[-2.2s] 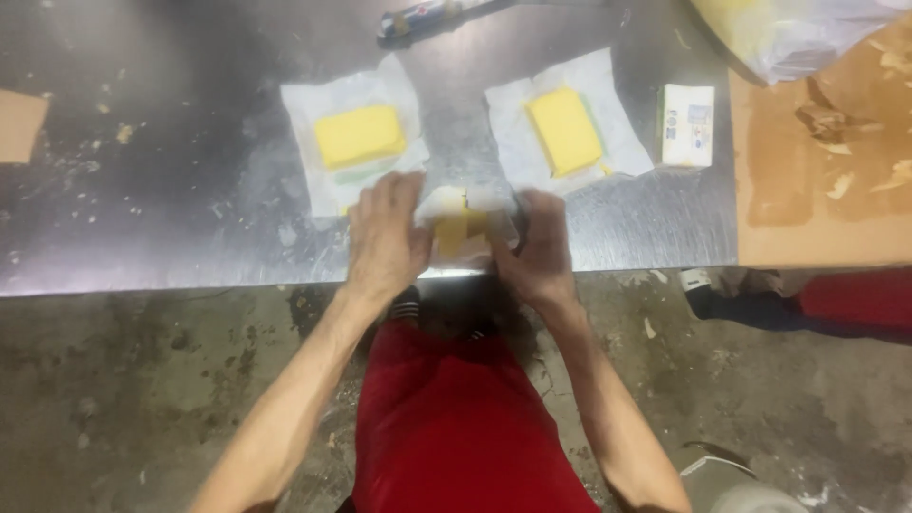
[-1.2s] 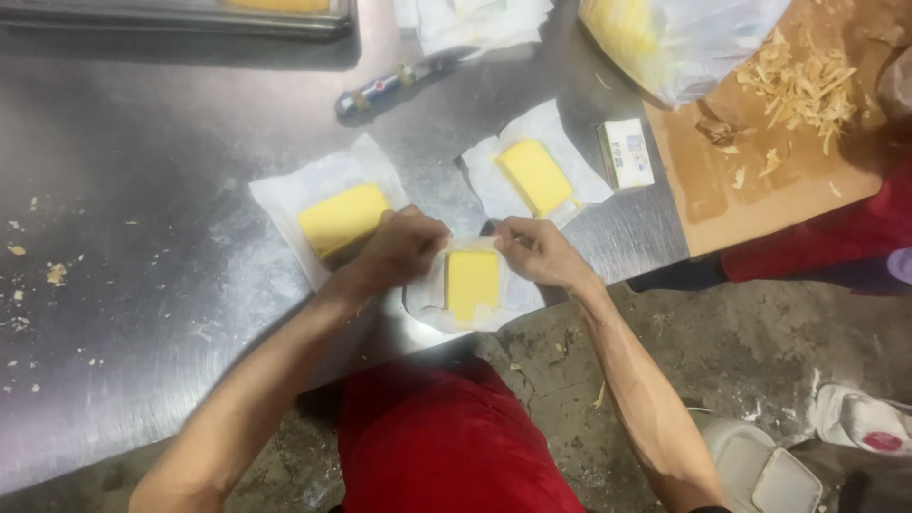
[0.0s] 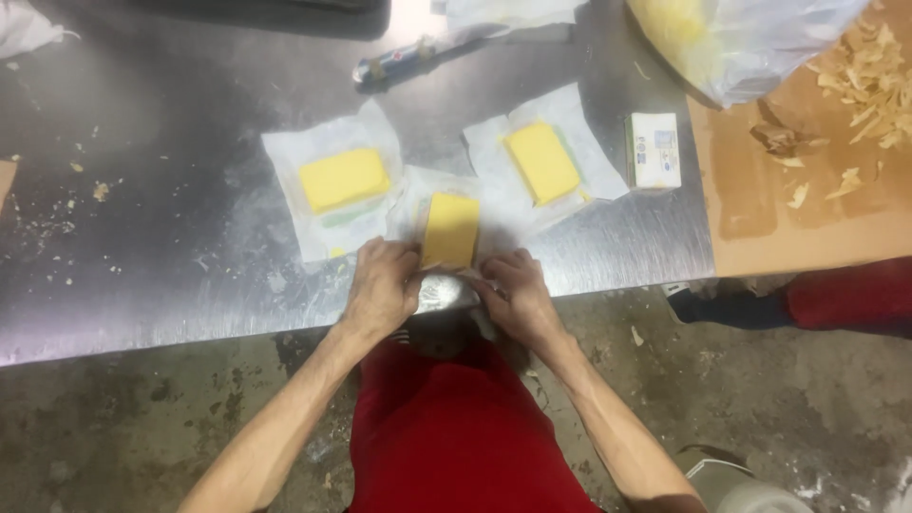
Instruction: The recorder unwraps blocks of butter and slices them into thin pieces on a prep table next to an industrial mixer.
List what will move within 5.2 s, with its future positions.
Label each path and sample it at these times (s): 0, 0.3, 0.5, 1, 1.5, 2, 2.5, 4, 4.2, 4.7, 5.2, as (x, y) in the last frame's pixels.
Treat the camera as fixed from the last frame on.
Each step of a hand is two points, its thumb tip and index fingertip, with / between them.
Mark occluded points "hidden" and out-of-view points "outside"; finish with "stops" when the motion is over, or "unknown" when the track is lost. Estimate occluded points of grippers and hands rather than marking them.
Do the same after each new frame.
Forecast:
butter block in paper wrapper: (450, 231) (460, 239) (482, 243) (431, 241) stops
butter block in paper wrapper: (654, 150) (654, 150) (654, 150) (654, 150) (654, 150) (625, 145) (624, 129) (624, 169) stops
left hand: (419, 273)/(418, 267) (419, 287)/(427, 280) (444, 305)/(431, 299) (235, 188)/(213, 153) (379, 86)/(372, 36) (567, 127)/(562, 134) (618, 159)/(611, 142) (615, 140)/(633, 134) (597, 117)/(607, 119) (618, 121)/(627, 127) (623, 124)/(624, 128)
right hand: (471, 285)/(484, 277) (497, 302)/(495, 295) (515, 315)/(520, 299) (479, 279)/(498, 279) (523, 250)/(565, 237) (635, 156)/(653, 138) (647, 147)/(649, 149) (663, 161)/(660, 143) (673, 164)/(667, 158) (660, 158)/(645, 150) (661, 149)/(652, 146)

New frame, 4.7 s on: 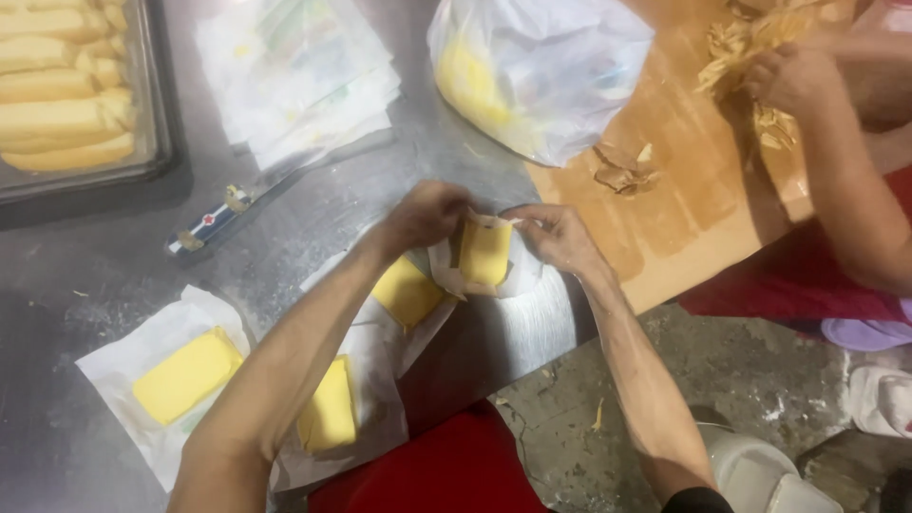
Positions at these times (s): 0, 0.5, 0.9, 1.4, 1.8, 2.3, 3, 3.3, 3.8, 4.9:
butter block in paper wrapper: (484, 251) (485, 256) (495, 245) (487, 212) (492, 210) (491, 232) (415, 241) stops
butter block in paper wrapper: (187, 375) (187, 375) (187, 375) (187, 375) (187, 375) (187, 375) (187, 375) (192, 331) (115, 402) outside
knife with blue handle: (249, 192) (249, 192) (249, 192) (249, 192) (249, 192) (249, 192) (220, 185) (91, 214) (34, 471) (214, 478)
left hand: (466, 208)/(477, 209) (470, 212)/(473, 214) (465, 188)/(464, 197) (462, 273)/(457, 262) (467, 272)/(463, 252) (467, 293)/(477, 284) (186, 231)/(180, 210) (92, 270)/(96, 274) (41, 508)/(79, 497) outside
right hand: (520, 226)/(504, 221) (515, 223)/(507, 220) (526, 195)/(519, 198) (527, 264)/(532, 253) (510, 267)/(521, 258) (520, 294)/(521, 289) (292, 355)/(292, 319) (217, 294)/(233, 269) (208, 377)/(206, 314) (92, 432)/(67, 420)

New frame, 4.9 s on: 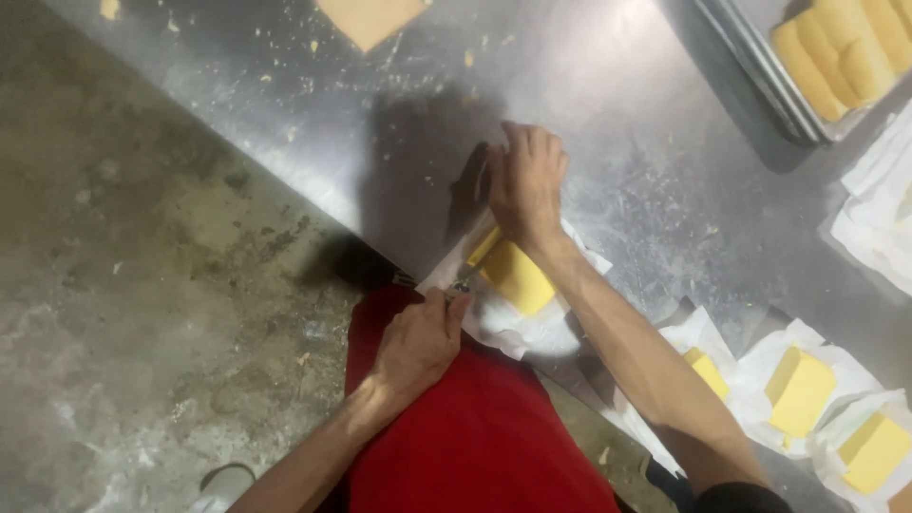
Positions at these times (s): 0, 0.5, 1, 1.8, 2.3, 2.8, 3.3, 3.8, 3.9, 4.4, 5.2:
knife with blue handle: (472, 272) (463, 277) (464, 277) (461, 292) (460, 282) (462, 293) (470, 285) (459, 299) (459, 289) (457, 292) (464, 306)
left hand: (463, 299)/(443, 318) (455, 306)/(446, 321) (461, 316)/(443, 327) (456, 326)/(446, 347) (462, 319)/(446, 319) (455, 332)/(441, 340) (471, 321)/(452, 333) (451, 326)/(442, 350) (454, 322)/(438, 329) (452, 307)/(436, 320) (470, 344)/(448, 338)
right hand: (493, 153)/(500, 126) (496, 163)/(505, 122) (489, 163)/(492, 130) (496, 168)/(495, 138) (486, 168)/(491, 139) (486, 172)/(487, 142) (479, 170)/(485, 142) (491, 168)/(489, 149) (490, 167)/(489, 149) (483, 171)/(486, 149) (476, 189)/(471, 161)

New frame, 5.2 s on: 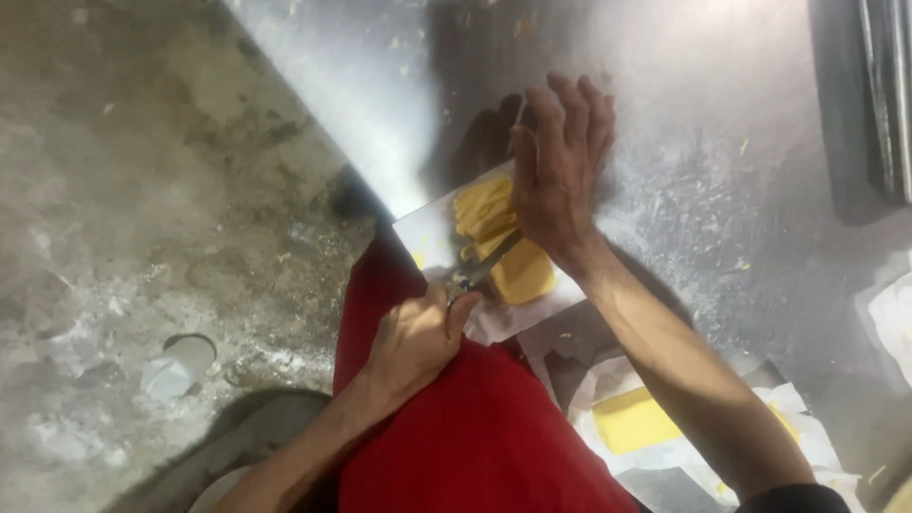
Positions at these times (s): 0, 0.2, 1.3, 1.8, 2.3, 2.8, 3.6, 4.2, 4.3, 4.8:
knife with blue handle: (482, 268) (483, 274) (479, 252) (488, 247) (480, 258) (485, 265) (487, 238) (495, 248) (492, 239) (488, 234)
left hand: (469, 306)/(445, 293) (471, 301)/(452, 306) (454, 273)/(430, 295) (472, 270)/(445, 279) (461, 275)/(430, 286) (472, 288)/(452, 290) (467, 264)/(437, 263) (474, 267)/(448, 284) (471, 266)/(436, 277) (474, 256)/(450, 270)
right hand: (524, 138)/(529, 103) (524, 138)/(533, 100) (555, 128)/(569, 89) (563, 124)/(568, 96) (558, 131)/(566, 94) (546, 134)/(556, 90) (572, 126)/(578, 95) stops

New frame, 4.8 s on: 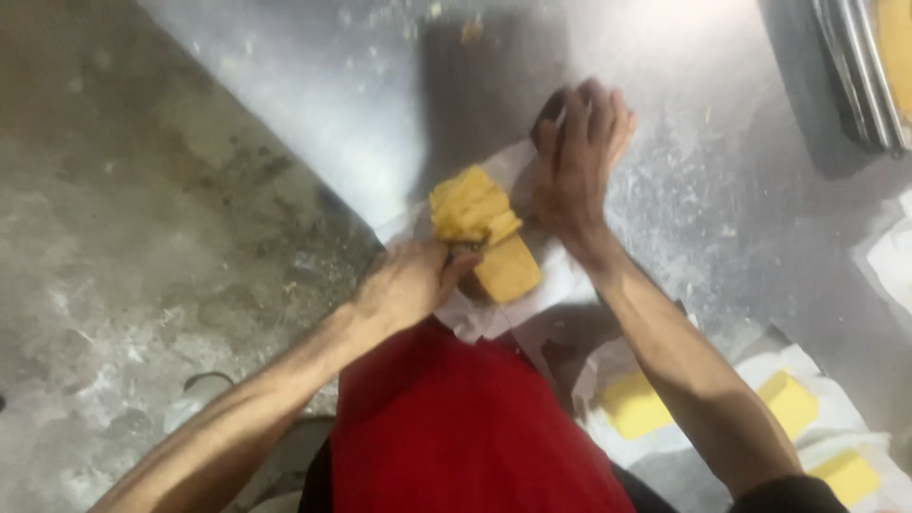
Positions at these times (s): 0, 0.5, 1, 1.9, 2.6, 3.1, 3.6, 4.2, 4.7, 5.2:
knife with blue handle: (477, 245) (482, 275) (479, 267) (482, 270) (486, 252) (490, 258) (486, 271) stops
left hand: (465, 267)/(445, 283) (468, 310)/(440, 309) (464, 290)/(456, 307) (466, 297)/(449, 302) (466, 273)/(445, 287) (473, 282)/(436, 282) (473, 295)/(452, 317) (482, 310)/(452, 310) (466, 294)/(457, 306) (473, 289)/(461, 300)
right hand: (547, 137)/(554, 105) (525, 152)/(530, 114) (532, 149)/(537, 109) (540, 139)/(543, 100) (560, 140)/(570, 106) (567, 138)/(575, 102) (556, 140)/(567, 97) (538, 147)/(552, 98) (536, 138)/(547, 102) (530, 132)/(556, 81)

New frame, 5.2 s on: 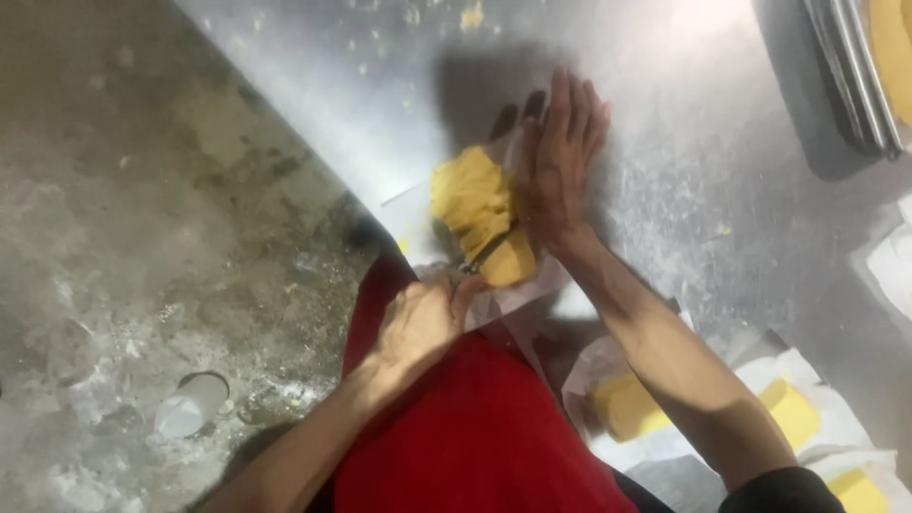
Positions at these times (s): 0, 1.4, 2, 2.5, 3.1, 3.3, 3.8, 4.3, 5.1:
knife with blue handle: (482, 256) (481, 221) (480, 239) (486, 251) (485, 250) (480, 260) (475, 291) (471, 308) (470, 305)
left hand: (471, 274)/(459, 287) (465, 244)/(434, 267) (466, 252)/(451, 275) (477, 266)/(441, 306) (476, 272)/(452, 285) (470, 269)/(471, 286) (457, 313)/(436, 338) (460, 330)/(439, 343) (459, 325)/(429, 330)
right hand: (528, 120)/(554, 69) (558, 105)/(578, 61) (559, 115)/(574, 77) (558, 120)/(568, 91) (554, 130)/(559, 100) (546, 129)/(559, 96) (527, 158)/(529, 127) (522, 175)/(525, 136) (530, 167)/(534, 126)

